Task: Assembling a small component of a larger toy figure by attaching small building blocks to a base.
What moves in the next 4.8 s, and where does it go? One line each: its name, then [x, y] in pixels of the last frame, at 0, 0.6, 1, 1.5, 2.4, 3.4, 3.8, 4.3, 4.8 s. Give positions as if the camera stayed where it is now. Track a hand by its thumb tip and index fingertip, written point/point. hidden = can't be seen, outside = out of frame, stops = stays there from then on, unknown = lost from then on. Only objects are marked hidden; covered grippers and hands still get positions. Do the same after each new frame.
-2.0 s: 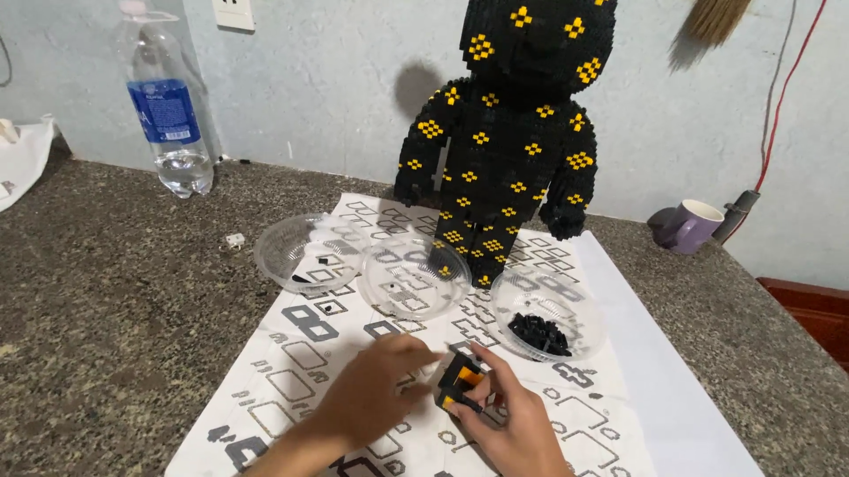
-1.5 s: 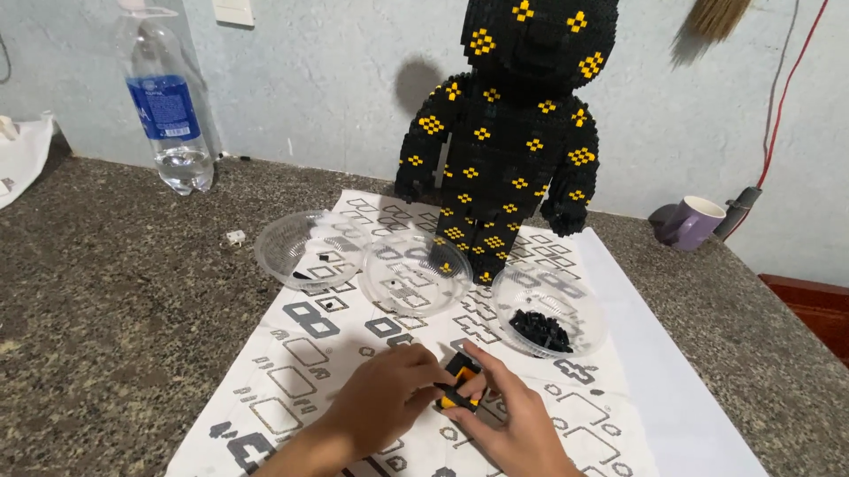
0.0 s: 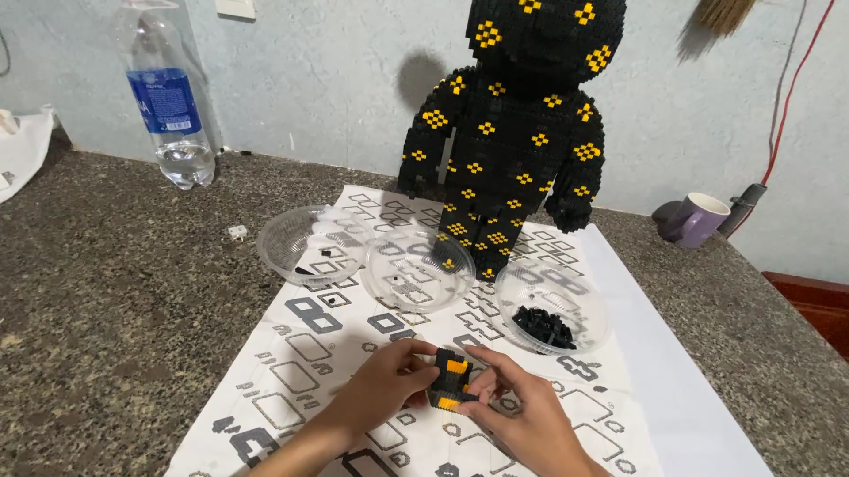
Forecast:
right hand: [461, 414]/[464, 348] [462, 409]/[469, 350] [453, 421]/[463, 350] [451, 424]/[461, 359] [451, 429]/[455, 362] [454, 421]/[457, 358] stops

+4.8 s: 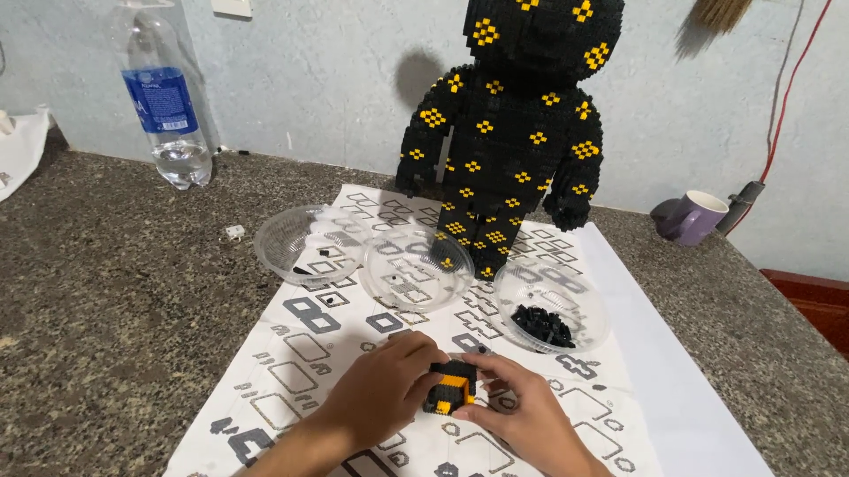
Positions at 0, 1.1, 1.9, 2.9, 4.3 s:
small white mallet with thin handle: hidden [411, 352] [424, 348] [398, 321] hidden
left hand: [434, 381]/[437, 364] [401, 373]/[395, 357] [411, 351]/[425, 348] [396, 322]/[407, 321] [433, 370]/[434, 361]

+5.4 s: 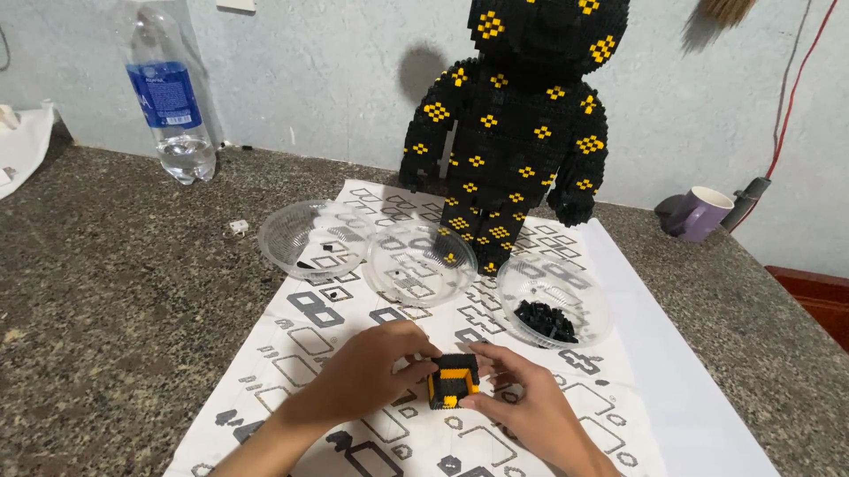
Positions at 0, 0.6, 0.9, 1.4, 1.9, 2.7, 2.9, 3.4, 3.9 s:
left hand: [431, 370]/[433, 356] [439, 389]/[440, 378] [444, 395]/[453, 381] [447, 401]/[447, 395] [425, 345]/[428, 337] [441, 363]/[435, 365] [441, 364]/[439, 368] [450, 363]/[458, 358] [454, 367]/[462, 364]
right hand: [462, 403]/[469, 353] [485, 372]/[487, 340] [456, 404]/[463, 344] [448, 402]/[467, 343] [448, 407]/[458, 354] [452, 409]/[456, 352] [447, 411]/[454, 354] [463, 390]/[468, 341] [472, 379]/[466, 352]

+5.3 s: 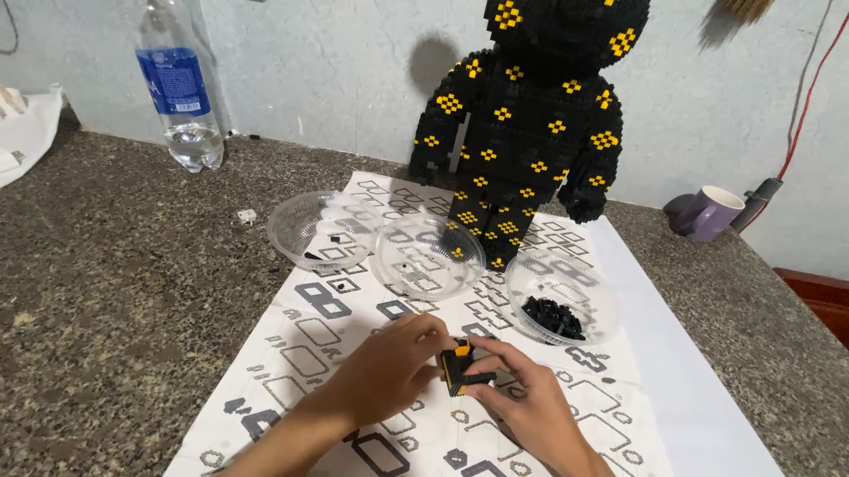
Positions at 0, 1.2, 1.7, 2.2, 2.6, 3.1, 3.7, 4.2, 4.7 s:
small white mallet with thin handle: [370, 353] [370, 353] [370, 353] [370, 353] [370, 353] [370, 353] [370, 353] [399, 342] [419, 335]
left hand: [438, 377]/[445, 356] [452, 387]/[463, 374] [454, 391]/[461, 382] [443, 389]/[465, 362] [441, 386]/[456, 363] [449, 394]/[456, 372] [446, 383]/[447, 382] [436, 382]/[443, 375] [413, 351]/[413, 329]
right hand: [468, 394]/[469, 345] [471, 407]/[469, 351] [471, 410]/[470, 349] [470, 399]/[472, 344] [460, 389]/[465, 350] [462, 396]/[469, 341] [464, 403]/[466, 345] [453, 414]/[467, 343] [463, 404]/[477, 333]

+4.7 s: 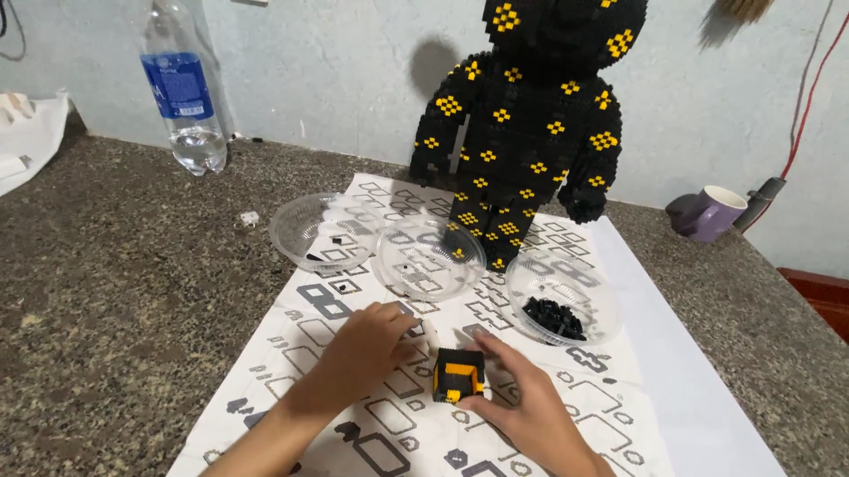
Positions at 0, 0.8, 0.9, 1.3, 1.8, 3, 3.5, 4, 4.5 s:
small white mallet with thin handle: [417, 338] [434, 345] [435, 332] [422, 339] [422, 330] hidden hidden hidden hidden
left hand: [412, 355]/[411, 332] [431, 356]/[442, 341] [429, 342]/[441, 329] [423, 342]/[441, 339] [428, 331]/[444, 329] [431, 370]/[453, 353] [438, 373]/[449, 358] [442, 382]/[438, 369] [443, 388]/[442, 372]
right hand: [461, 407]/[476, 337] [457, 410]/[472, 333] [458, 408]/[472, 334] [461, 410]/[475, 331] [461, 411]/[473, 336] [468, 401]/[473, 338] [473, 399]/[473, 334] [491, 369]/[490, 341] [467, 403]/[464, 364]

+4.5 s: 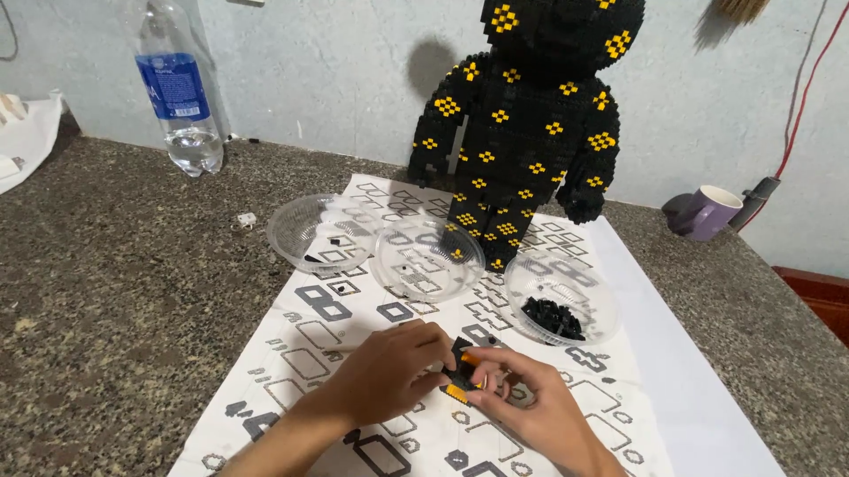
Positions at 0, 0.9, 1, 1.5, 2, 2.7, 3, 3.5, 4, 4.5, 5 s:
left hand: [445, 385]/[444, 368] [440, 379]/[440, 370] [440, 378]/[440, 370] [439, 378]/[442, 369] [437, 374]/[440, 366] [432, 373]/[444, 351] [434, 351]/[441, 340] [434, 365]/[444, 348] [438, 399]/[448, 339] [438, 392]/[450, 334] [405, 355]/[418, 328]
right hand: [468, 399]/[465, 360] [475, 402]/[466, 360] [474, 402]/[466, 359] [475, 405]/[466, 359] [475, 404]/[470, 355] [469, 421]/[461, 357] [477, 396]/[482, 329] [468, 405]/[482, 340] [478, 382]/[493, 334] [475, 380]/[488, 329] [465, 403]/[475, 347]

